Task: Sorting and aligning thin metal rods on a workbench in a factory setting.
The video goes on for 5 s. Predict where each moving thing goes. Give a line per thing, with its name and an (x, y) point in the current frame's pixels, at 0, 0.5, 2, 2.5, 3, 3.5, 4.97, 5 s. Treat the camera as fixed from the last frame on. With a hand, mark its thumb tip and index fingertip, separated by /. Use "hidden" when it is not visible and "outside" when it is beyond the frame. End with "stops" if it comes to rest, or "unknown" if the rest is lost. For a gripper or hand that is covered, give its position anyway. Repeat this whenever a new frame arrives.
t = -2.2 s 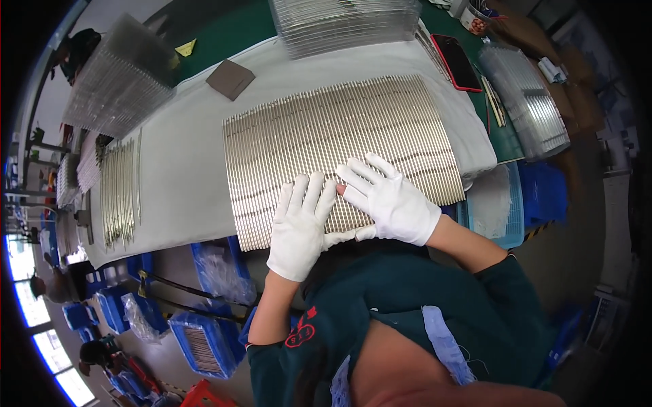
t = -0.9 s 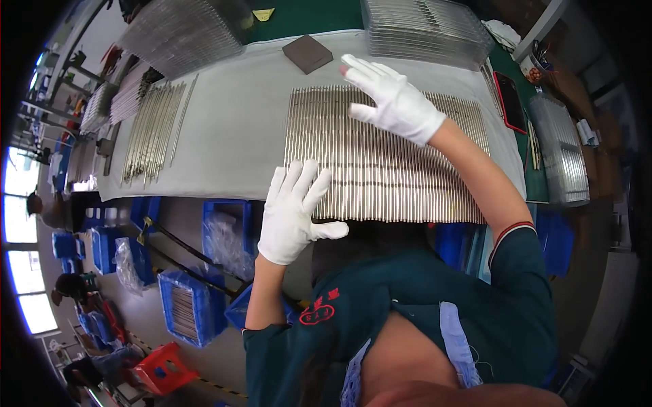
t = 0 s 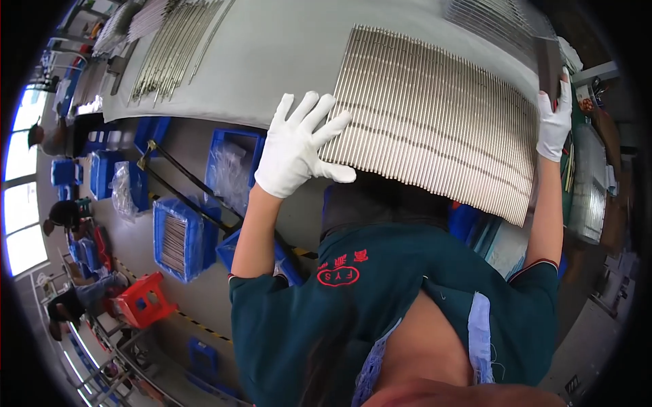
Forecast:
flat brown square pad: (548, 67) (570, 89) (572, 94) stops
left hand: (354, 178)/(344, 114) (344, 175)/(342, 119) (357, 181)/(360, 121) (350, 174)/(337, 118) (353, 178)/(338, 115) (356, 178)/(345, 118) (360, 177)/(360, 119) (360, 178)/(360, 119)
right hand: (540, 85)/(562, 72) (559, 104)/(577, 101) (563, 107)/(577, 106) stops

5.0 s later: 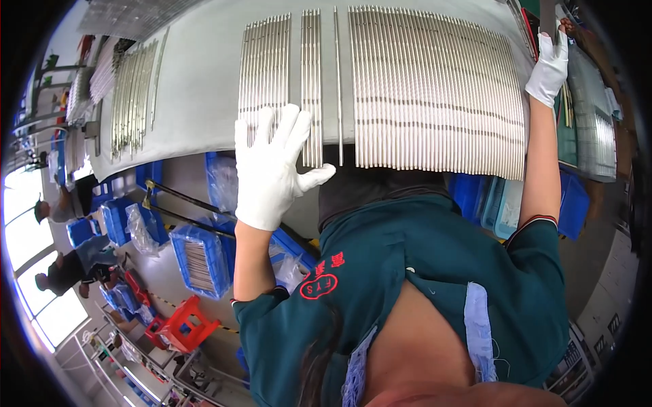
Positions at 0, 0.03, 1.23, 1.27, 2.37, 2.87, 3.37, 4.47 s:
flat brown square pad: (547, 16) (547, 16) (549, 30) (551, 32) hidden hidden hidden hidden
row of thin metal rods: (392, 88) (392, 88) (397, 89) (398, 90) (396, 90) (371, 86) (361, 79) (408, 87)
left hand: (329, 169)/(308, 112) (330, 169)/(308, 111) (363, 177)/(354, 114) (357, 175)/(346, 114) (397, 182)/(405, 119) (376, 177)/(378, 116) (378, 179)/(375, 110) (394, 186)/(407, 125)
right hand: (544, 30)/(557, 26) (544, 30)/(557, 26) (544, 38)/(559, 29) (547, 40)/(561, 31) (533, 30)/(549, 22) (529, 29)/(551, 20) (529, 26)/(548, 17) (521, 21)/(557, 17)

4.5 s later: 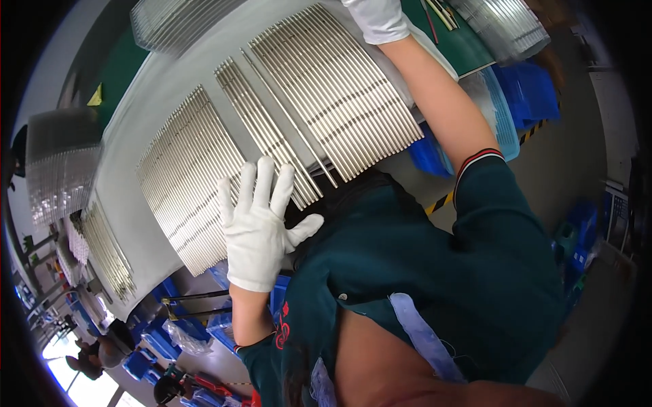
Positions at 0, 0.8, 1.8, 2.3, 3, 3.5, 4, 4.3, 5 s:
row of thin metal rods: (267, 130) (273, 120) (260, 137) (251, 141) (253, 141) (252, 147) (253, 146) (253, 145) (250, 140)
left hand: (314, 217)/(284, 165) (354, 198)/(332, 128) (374, 201)/(367, 142) (376, 194)/(380, 154) (376, 190)/(384, 152) (390, 185)/(397, 140) (376, 181)/(379, 137) (361, 192)/(357, 149) (334, 202)/(317, 164)

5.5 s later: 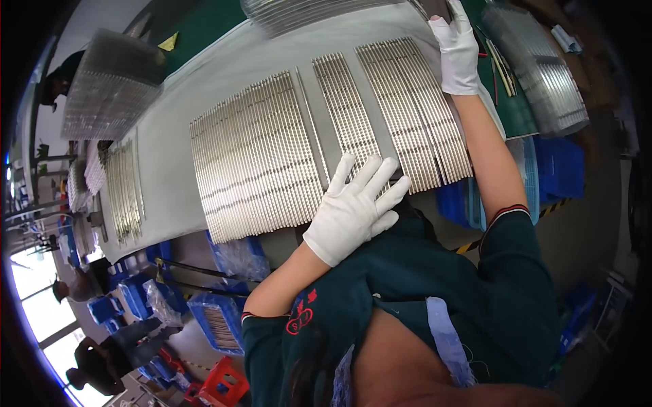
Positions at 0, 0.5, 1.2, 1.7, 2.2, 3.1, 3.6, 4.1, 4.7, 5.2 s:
flat brown square pad: (436, 7) (437, 7) (436, 0) outside outside stops
row of thin metal rods: (346, 122) (321, 138) (304, 137) (305, 135) (317, 134) (295, 139) (284, 148) (306, 142) (304, 142) (301, 146)
left hand: (394, 216)/(400, 179) (364, 224)/(361, 183) (343, 228)/(329, 192) (347, 228)/(340, 193) (369, 227)/(371, 196) (345, 227)/(334, 191) (329, 230)/(311, 195) (293, 232)/(261, 204) (325, 235)/(298, 200) (334, 233)/(309, 200)

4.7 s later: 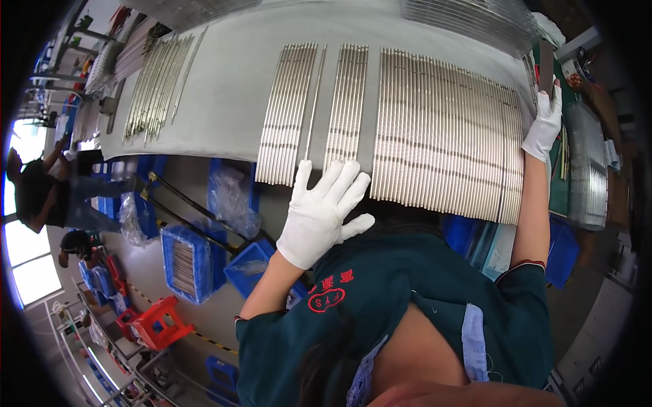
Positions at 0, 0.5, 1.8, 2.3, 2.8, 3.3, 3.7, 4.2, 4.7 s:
flat brown square pad: (546, 67) (545, 66) (541, 68) (539, 66) (537, 66) (535, 66) (500, 55) (551, 69) (544, 69)
row of thin metal rods: (392, 124) (387, 126) (412, 127) stops
left hand: (366, 220)/(361, 175) (377, 222)/(372, 180) (332, 170)/(293, 122) (370, 208)/(354, 140) (382, 210)/(380, 144) (420, 218)/(424, 157) (419, 213)/(426, 155) (389, 231)/(393, 188) (404, 210)/(402, 150)
right hand: (540, 88)/(551, 79) (540, 88)/(551, 78) (536, 87)/(547, 78) (532, 85)/(547, 76) (530, 84)/(545, 75) (525, 83)/(545, 73) (490, 83)/(518, 58) (539, 87)/(558, 80) (535, 88)/(555, 81)

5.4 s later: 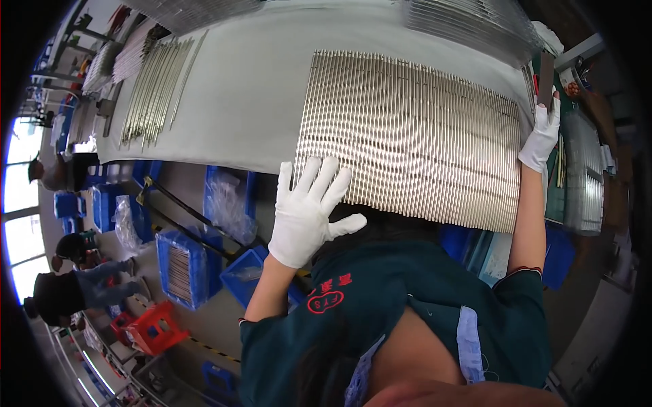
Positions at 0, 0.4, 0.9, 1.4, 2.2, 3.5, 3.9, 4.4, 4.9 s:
left hand: (362, 221)/(341, 169) (320, 203)/(288, 161) (358, 231)/(333, 181) (332, 219)/(295, 170) (335, 222)/(299, 172) (351, 230)/(334, 182) (393, 237)/(395, 190) (356, 224)/(345, 176) (385, 233)/(391, 192)

